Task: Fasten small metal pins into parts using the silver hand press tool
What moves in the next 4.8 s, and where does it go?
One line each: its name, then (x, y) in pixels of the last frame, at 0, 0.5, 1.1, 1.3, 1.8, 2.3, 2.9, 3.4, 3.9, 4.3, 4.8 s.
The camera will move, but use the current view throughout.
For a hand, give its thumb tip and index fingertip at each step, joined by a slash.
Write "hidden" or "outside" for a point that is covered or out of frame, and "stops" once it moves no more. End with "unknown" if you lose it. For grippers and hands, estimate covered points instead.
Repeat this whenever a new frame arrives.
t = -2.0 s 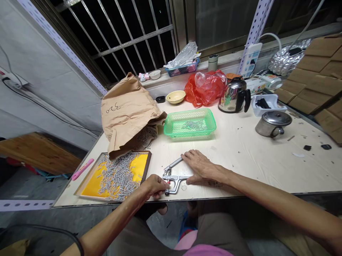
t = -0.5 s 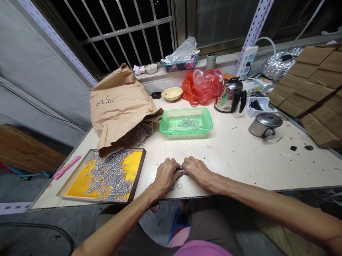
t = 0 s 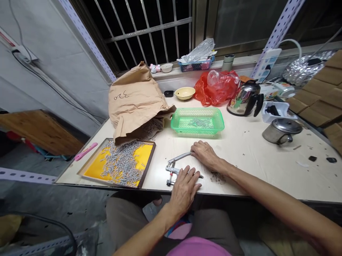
silver hand press tool: (175, 169) (180, 165) (175, 173) (175, 172) (182, 166) (187, 160) stops
left hand: (200, 186)/(201, 175) (199, 192)/(200, 182) (163, 186)/(169, 178) (139, 169)/(146, 164) (143, 164)/(144, 167) (156, 175)/(160, 179) (164, 171)/(165, 175) (184, 167)/(178, 174) (185, 170)/(178, 175) (184, 168)/(179, 174) (185, 170)/(178, 175)
right hand: (193, 154)/(194, 153) (167, 180)/(170, 180) (168, 165)/(167, 168) (179, 171)/(181, 175) (194, 166)/(195, 170) (174, 177)/(174, 179) (193, 144)/(189, 147) (204, 163)/(200, 167) stops

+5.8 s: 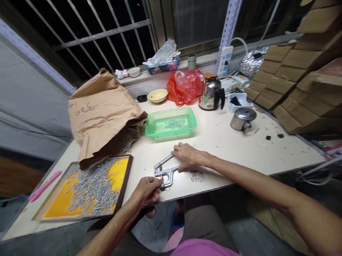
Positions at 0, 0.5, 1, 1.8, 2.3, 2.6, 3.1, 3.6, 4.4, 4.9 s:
silver hand press tool: (167, 171) (176, 160) (176, 169) (155, 182) (157, 182) (157, 185) (155, 183) (156, 183) (159, 178) (159, 177)
small metal pin: (161, 182) hidden hidden hidden hidden (135, 156) hidden hidden hidden hidden
right hand: (177, 172)/(173, 157) (175, 167)/(176, 163) (176, 176)/(181, 171) (175, 163)/(175, 163) (148, 194)/(153, 196) (137, 157)/(136, 158) (164, 153)/(165, 156) (171, 183)/(172, 186) (171, 175)/(172, 177) (170, 183)/(164, 160)

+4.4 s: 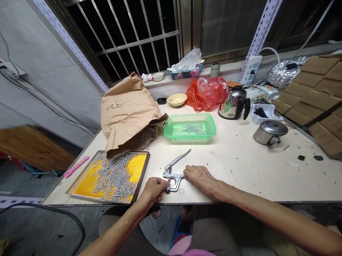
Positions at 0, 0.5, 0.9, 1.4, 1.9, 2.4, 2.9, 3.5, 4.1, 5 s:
silver hand press tool: (176, 176) (176, 175) (175, 175) (174, 175) (175, 175) (183, 172) (183, 172) (169, 180) stops
left hand: (173, 180)/(166, 188) (175, 183)/(166, 191) (175, 183)/(167, 190) (175, 184)/(166, 190) (171, 180)/(167, 189) (182, 177)/(182, 167) (183, 174)/(182, 173) (189, 190)/(194, 182) (132, 172)/(136, 170) (143, 160)/(143, 163)
right hand: (187, 175)/(187, 178) (186, 183)/(181, 160) (186, 182)/(181, 157) (186, 178)/(177, 154) (185, 177)/(185, 163) (188, 179)/(187, 168) (187, 173)/(188, 172) (184, 160)/(185, 160) (160, 184)/(157, 186) (185, 182)/(181, 184)

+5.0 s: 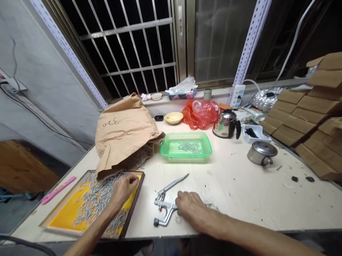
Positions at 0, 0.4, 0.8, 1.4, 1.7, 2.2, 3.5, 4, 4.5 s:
silver hand press tool: (168, 204) (171, 205) (172, 205) (172, 207) (171, 206) (181, 201) (171, 203) (172, 210) (166, 211)
left hand: (139, 182)/(139, 186) (164, 210)/(160, 218) (167, 215)/(159, 225) (168, 217)/(160, 226) (166, 214)/(160, 225) (181, 209)/(181, 191) (190, 230)/(195, 219) (166, 211)/(172, 200) (124, 186)/(124, 185)
right hand: (184, 209)/(180, 213) (185, 208)/(184, 212) (186, 209)/(184, 211) (182, 216)/(176, 184) (180, 210)/(176, 190) (188, 211)/(186, 195) (162, 212)/(164, 213) (163, 174)/(158, 172) (183, 181)/(179, 179)

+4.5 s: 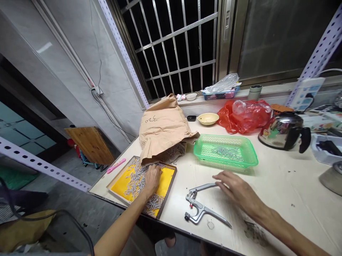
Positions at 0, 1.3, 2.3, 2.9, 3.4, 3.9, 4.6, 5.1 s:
silver hand press tool: (199, 206) (198, 202) (202, 203) (200, 200) (209, 202) (211, 199) (197, 201) (201, 197)
small metal pin: hidden (185, 202) (192, 209) (191, 208) hidden hidden hidden hidden
left hand: (160, 172)/(160, 171) (186, 198)/(183, 203) (198, 210)/(189, 212) (198, 209)/(187, 213) (208, 211)/(211, 191) (213, 202)/(209, 197) (227, 229)/(231, 215) (226, 242)/(232, 227)
right hand: (219, 182)/(213, 179) (204, 205)/(203, 205) (219, 215)/(217, 213) (214, 211)/(208, 187) (217, 216)/(211, 185) (218, 201)/(220, 201) (219, 186)/(218, 185) unknown

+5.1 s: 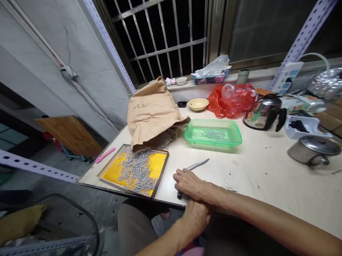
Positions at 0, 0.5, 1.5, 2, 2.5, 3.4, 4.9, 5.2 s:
silver hand press tool: (190, 176) (188, 186) (189, 182) (189, 181) (188, 181) (188, 183) (186, 184) (186, 186)
left hand: (211, 208)/(216, 196) (151, 165)/(151, 166) (187, 185)/(179, 190) (186, 187)/(178, 189) (187, 188)/(177, 191) (185, 189)/(176, 196) (214, 205)/(218, 193) (216, 209)/(219, 194)

